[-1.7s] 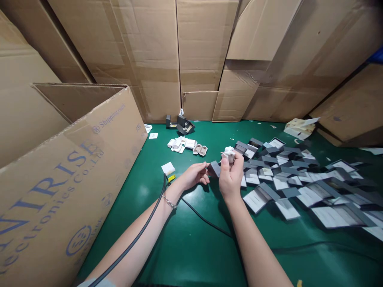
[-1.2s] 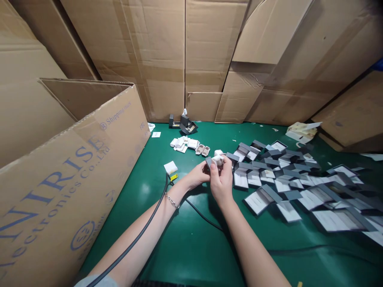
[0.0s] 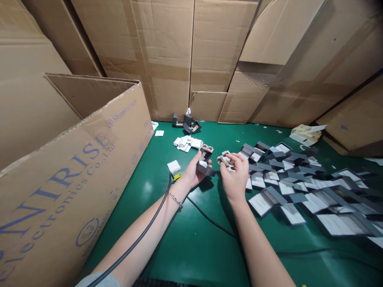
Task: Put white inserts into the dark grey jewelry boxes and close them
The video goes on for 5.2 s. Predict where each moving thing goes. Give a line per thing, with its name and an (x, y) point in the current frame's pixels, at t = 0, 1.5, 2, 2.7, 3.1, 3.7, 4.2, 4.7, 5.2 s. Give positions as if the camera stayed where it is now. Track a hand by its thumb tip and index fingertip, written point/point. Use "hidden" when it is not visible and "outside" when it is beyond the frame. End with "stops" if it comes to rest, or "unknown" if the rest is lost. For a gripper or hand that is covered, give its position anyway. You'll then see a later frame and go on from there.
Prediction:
dark grey jewelry box: (204, 162) (195, 161) (197, 162) (201, 164) (200, 163) (200, 161) (199, 160) (200, 161) (204, 165)
white padded insert: (203, 164) (195, 163) (196, 163) (199, 166) (198, 163) (198, 161) (197, 160) (199, 163) (203, 165)
white padded insert: (226, 160) (209, 168) (221, 169) (219, 170) (219, 170) (219, 170) (214, 168) (217, 167) (224, 164)
left hand: (200, 151)/(207, 156) (189, 148)/(203, 153) (191, 148)/(206, 155) (195, 150)/(209, 156) (193, 148)/(205, 153) (193, 148)/(207, 152) (192, 148)/(206, 153) (193, 149)/(207, 153) (201, 152)/(209, 155)
right hand: (223, 163)/(225, 156) (204, 173)/(209, 159) (210, 168)/(222, 156) (241, 162)/(238, 154) (240, 160)/(235, 153) (233, 159)/(230, 154) (213, 171)/(211, 157) (217, 171)/(214, 155) (215, 166)/(221, 154)

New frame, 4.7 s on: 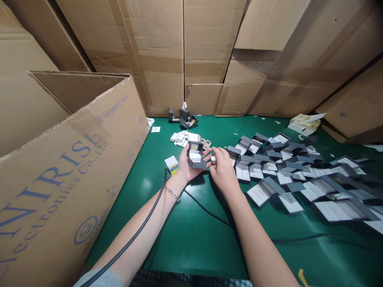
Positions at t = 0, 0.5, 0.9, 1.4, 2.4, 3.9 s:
dark grey jewelry box: (196, 155) (201, 159) (204, 159) stops
left hand: (189, 143)/(203, 147) (197, 146)/(206, 149) (202, 148)/(209, 147) (203, 148)/(209, 149) (201, 147)/(207, 146) (205, 149)/(208, 149)
right hand: (214, 165)/(211, 148) (212, 159)/(218, 147) (205, 162)/(208, 150) stops

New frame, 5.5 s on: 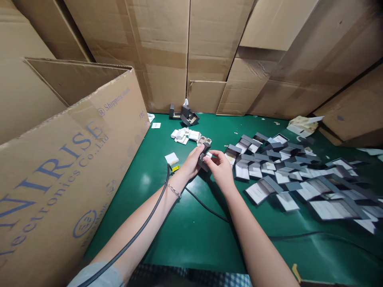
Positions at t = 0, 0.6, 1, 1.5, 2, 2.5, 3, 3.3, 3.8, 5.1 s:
dark grey jewelry box: (204, 158) (204, 155) (205, 155) (206, 156) (206, 155) (206, 155) (203, 157) (203, 158) (204, 159) (211, 152)
right hand: (204, 157)/(208, 153) (202, 160)/(206, 156) (203, 161)/(204, 159) (203, 162)/(202, 162) (204, 160)/(202, 161) (203, 161)/(203, 162) (198, 167)/(198, 152) (202, 166)/(197, 154) (201, 165)/(201, 162) (205, 160)/(208, 149)

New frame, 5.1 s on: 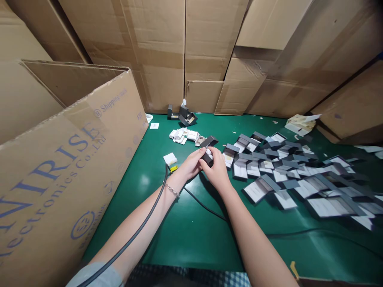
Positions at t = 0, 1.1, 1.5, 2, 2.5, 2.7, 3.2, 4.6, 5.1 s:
white padded insert: (208, 152) (204, 160) (204, 161) (199, 156) (209, 153) (209, 153) (208, 152) (205, 150) (207, 148)
left hand: (206, 148)/(209, 150) (204, 145)/(209, 152) (204, 145)/(210, 153) (197, 142)/(204, 149) (208, 150)/(208, 153) (207, 151)/(207, 154) (205, 148)/(206, 151) stops
right hand: (202, 160)/(205, 149) (207, 158)/(202, 156) (207, 157)/(202, 157) (202, 161)/(199, 153) (209, 161)/(206, 151) (209, 160)/(205, 153) (208, 159)/(204, 151) (205, 160)/(201, 149) (207, 160)/(202, 152)

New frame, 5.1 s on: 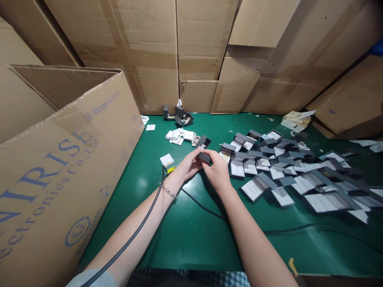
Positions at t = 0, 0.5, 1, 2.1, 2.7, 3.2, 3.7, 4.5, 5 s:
dark grey jewelry box: (204, 150) (211, 144) (259, 141) (247, 141) stops
white padded insert: (203, 148) (229, 145) (258, 142) hidden hidden hidden hidden hidden hidden
dark grey jewelry box: (184, 119) (184, 119) (184, 119) (183, 118) (192, 145) (204, 156) (196, 155) (197, 153) (198, 157)
flat white square insert: (166, 160) (166, 160) (166, 160) (166, 160) (166, 160) (176, 153) (189, 145) (194, 156) (200, 161)
left hand: (200, 149)/(202, 152) (197, 145)/(205, 151) (198, 149)/(204, 151) (200, 147)/(206, 148) (188, 145)/(197, 147) (205, 150)/(207, 150) (197, 147)/(203, 147) (192, 144)/(203, 146) (195, 145)/(204, 146)
right hand: (203, 160)/(199, 153) (213, 158)/(208, 148) (252, 154)/(250, 141) (177, 126)/(174, 125) (190, 149)/(197, 161) (158, 160)/(156, 157) (193, 145)/(192, 145) (201, 156)/(197, 154) (200, 162)/(196, 160)

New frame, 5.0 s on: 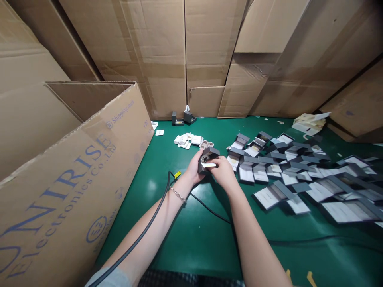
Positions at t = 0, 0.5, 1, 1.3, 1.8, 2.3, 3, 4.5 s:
dark grey jewelry box: (207, 160) (207, 160) (207, 157) (212, 159) (216, 158) (211, 160) (209, 161) (212, 164)
flat white square insert: (209, 165) (209, 165) (205, 162) (210, 160) (216, 159) hidden hidden (210, 171)
left hand: (204, 149)/(213, 150) (203, 149)/(211, 152) (200, 146)/(212, 148) (204, 147)/(212, 148) (213, 164)/(216, 151) (214, 165)/(216, 157) (215, 158)/(213, 156) (211, 163)/(215, 156)
right hand: (209, 165)/(205, 164) (211, 166)/(210, 165) (206, 161)/(208, 158) (208, 159)/(210, 157) (216, 163)/(214, 156) (216, 165)/(213, 159) (214, 167)/(211, 160) (215, 161)/(209, 157)

